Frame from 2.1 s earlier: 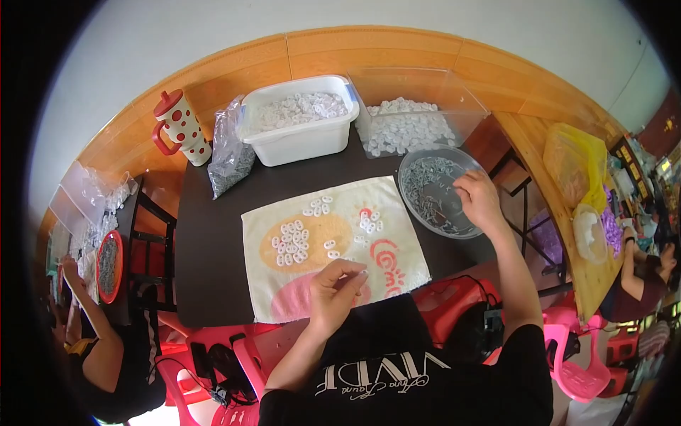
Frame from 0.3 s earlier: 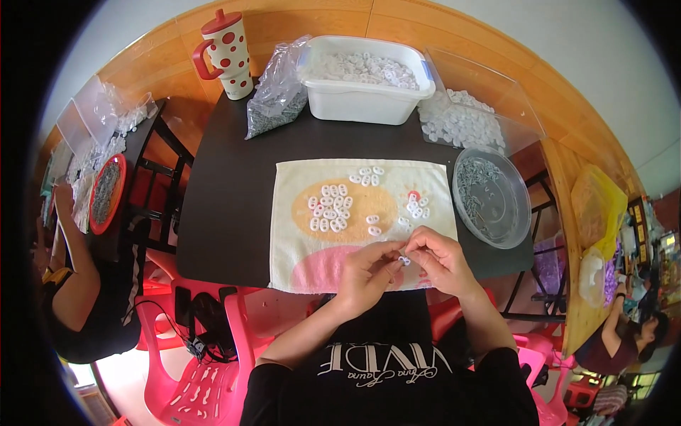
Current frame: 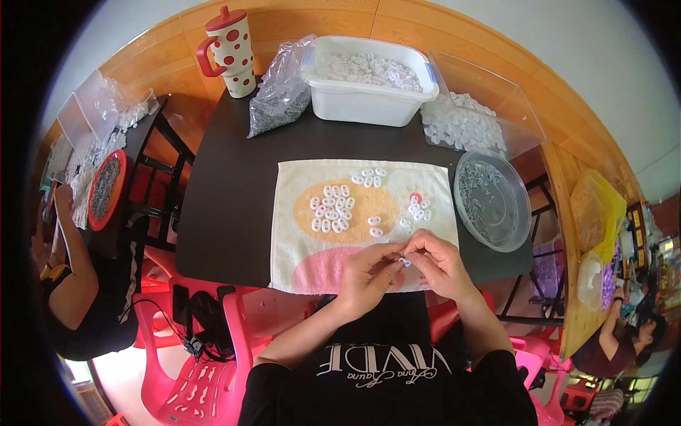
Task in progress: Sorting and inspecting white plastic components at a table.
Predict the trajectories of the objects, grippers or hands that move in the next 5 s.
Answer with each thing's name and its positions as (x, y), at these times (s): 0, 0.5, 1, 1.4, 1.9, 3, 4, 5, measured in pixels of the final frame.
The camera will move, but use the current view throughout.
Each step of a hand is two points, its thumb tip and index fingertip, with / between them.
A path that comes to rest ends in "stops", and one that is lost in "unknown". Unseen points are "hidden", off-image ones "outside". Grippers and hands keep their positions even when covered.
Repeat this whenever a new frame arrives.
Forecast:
white oval plastic piece: (405, 262) (401, 261) (404, 262) (403, 261) (376, 245) (391, 262) (391, 258) hidden
left hand: (398, 266)/(404, 247) (397, 265)/(402, 248) (399, 267)/(400, 243) (397, 267)/(399, 244) (368, 250)/(366, 228) (387, 268)/(391, 240) (386, 264)/(389, 246) (363, 269)/(377, 258)
right hand: (409, 256)/(409, 256) (410, 255)/(410, 255) (410, 255)/(404, 248) (408, 255)/(406, 247) (400, 249)/(397, 242) (401, 249)/(397, 244) (397, 255)/(394, 253) (386, 282)/(384, 271)

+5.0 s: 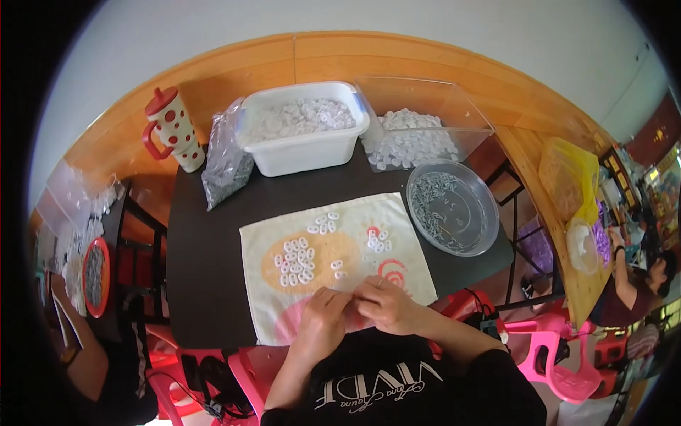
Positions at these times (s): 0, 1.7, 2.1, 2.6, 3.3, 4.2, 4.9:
white oval plastic piece: (336, 264) (336, 264) hidden hidden (367, 293) (360, 291) (343, 297)
left hand: (340, 309)/(350, 297) (353, 313)/(359, 310) (344, 301)/(345, 294) (349, 298)/(351, 293) (358, 295)/(363, 288) (355, 293)/(360, 288) (349, 300)/(341, 299)
right hand: (365, 315)/(359, 306) (352, 266)/(348, 262) (359, 299)/(353, 296) (387, 264)/(384, 259) (380, 291)/(377, 288) (454, 204)/(445, 199) (394, 274)/(382, 268)

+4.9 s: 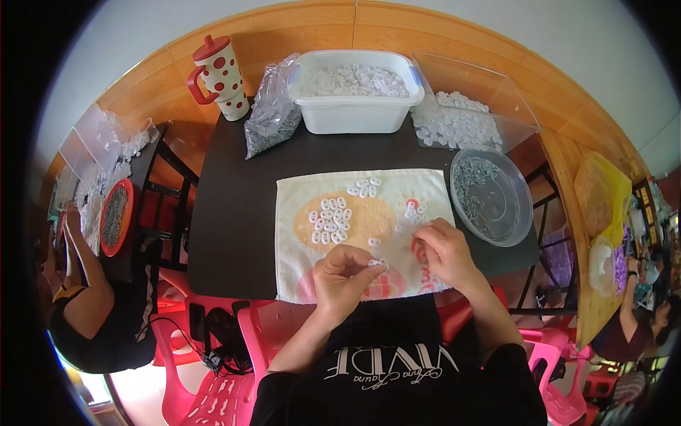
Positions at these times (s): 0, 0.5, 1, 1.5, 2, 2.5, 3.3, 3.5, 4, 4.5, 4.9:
white oval plastic piece: (375, 262) (387, 262) (389, 263) (388, 262) (386, 263) (387, 263) (372, 250) (373, 251) (380, 257) stops
left hand: (379, 267)/(371, 264) (384, 268)/(385, 257) (382, 268)/(381, 247) (382, 267)/(381, 247) (381, 270)/(381, 253) (382, 271)/(383, 253) (368, 257)/(363, 237) (369, 258)/(364, 237) (376, 264)/(374, 240) stops
right hand: (426, 250)/(416, 241) (413, 253)/(407, 246) (391, 258)/(390, 257) (391, 257)/(386, 257) (393, 257)/(385, 256) (394, 255)/(386, 248) (402, 265)/(394, 258) (396, 271)/(387, 262) (402, 244)/(400, 238) (411, 245)/(408, 240) (412, 252)/(411, 249)

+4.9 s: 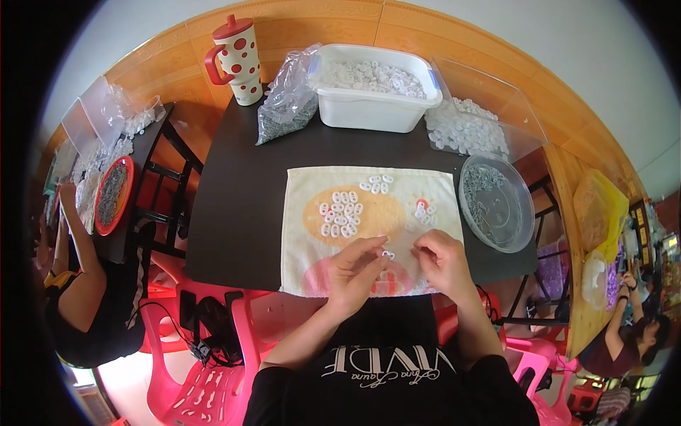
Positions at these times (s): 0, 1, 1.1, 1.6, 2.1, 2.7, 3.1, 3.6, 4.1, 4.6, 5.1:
white oval plastic cap: hidden (393, 244) (392, 245) (391, 248) (395, 249) (393, 251) (392, 254) (392, 259) (389, 257) (387, 256) hidden
left hand: (383, 261)/(384, 239) (384, 263)/(387, 238) (384, 263)/(387, 239) (384, 261)/(387, 240) (387, 261)/(390, 241) (387, 261)/(390, 241) (386, 264)/(394, 244) (387, 266)/(393, 250) (383, 264)/(391, 248) (381, 264)/(389, 248) (376, 263)/(387, 253)
right hand: (418, 251)/(417, 248) (399, 246)/(402, 245) (398, 247)/(399, 245) (399, 253)/(398, 252) (401, 253)/(402, 251) (400, 256)/(401, 255) (399, 257)/(400, 255) (403, 258)/(401, 257) (402, 259)/(398, 257) (406, 261)/(399, 259) (403, 265)/(394, 262)

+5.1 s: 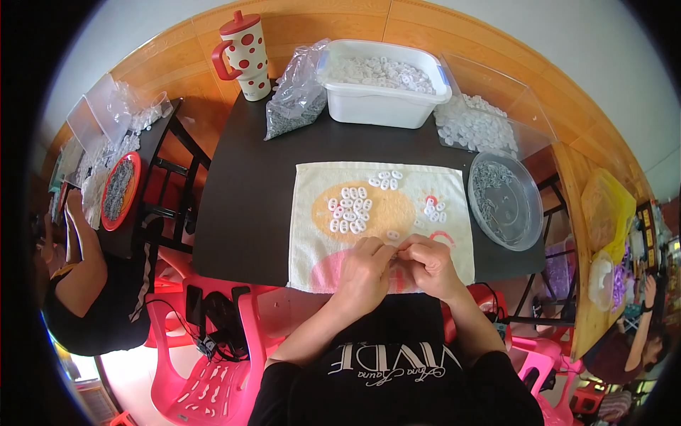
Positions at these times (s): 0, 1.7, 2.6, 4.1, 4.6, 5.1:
white oval plastic piece: (393, 234) (393, 234) hidden (404, 255) (427, 251) (425, 257)
left hand: (384, 259)/(395, 249) (382, 266)/(391, 252) (384, 267)/(388, 257) (394, 256)/(400, 250) (409, 253)/(414, 244) (411, 256)/(417, 251)
right hand: (411, 261)/(402, 258) (419, 252)/(420, 253) (396, 256)/(393, 253) (476, 212)/(477, 208) (493, 213)/(490, 208) (504, 209)/(502, 205)

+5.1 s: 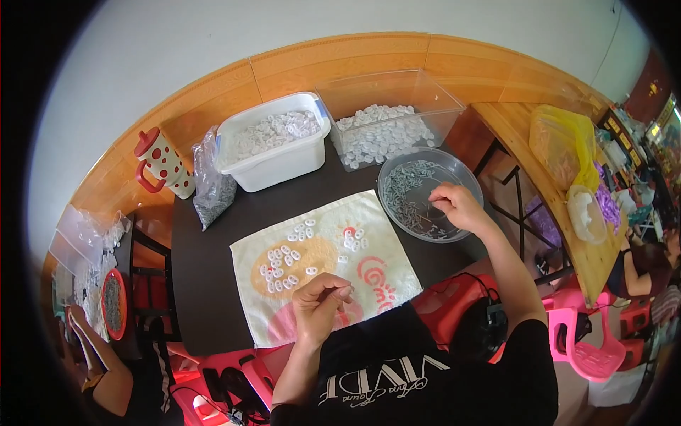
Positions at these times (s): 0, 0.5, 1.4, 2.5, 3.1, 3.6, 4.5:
white oval plastic piece: (350, 289) (339, 281) (332, 289) (329, 289) (315, 280) (325, 287) (346, 294)
left hand: (346, 289)/(348, 284) (332, 285)/(332, 279) (323, 294)/(324, 289) (321, 295)/(320, 285) (309, 287)/(309, 281) (318, 293)/(314, 276) (341, 301)/(335, 276)
right hand: (437, 203)/(433, 200) (350, 275)/(349, 277) (329, 283)/(331, 284) (326, 281)/(318, 279) (346, 303)/(336, 298) (368, 279)/(359, 274) (348, 279)/(344, 273)

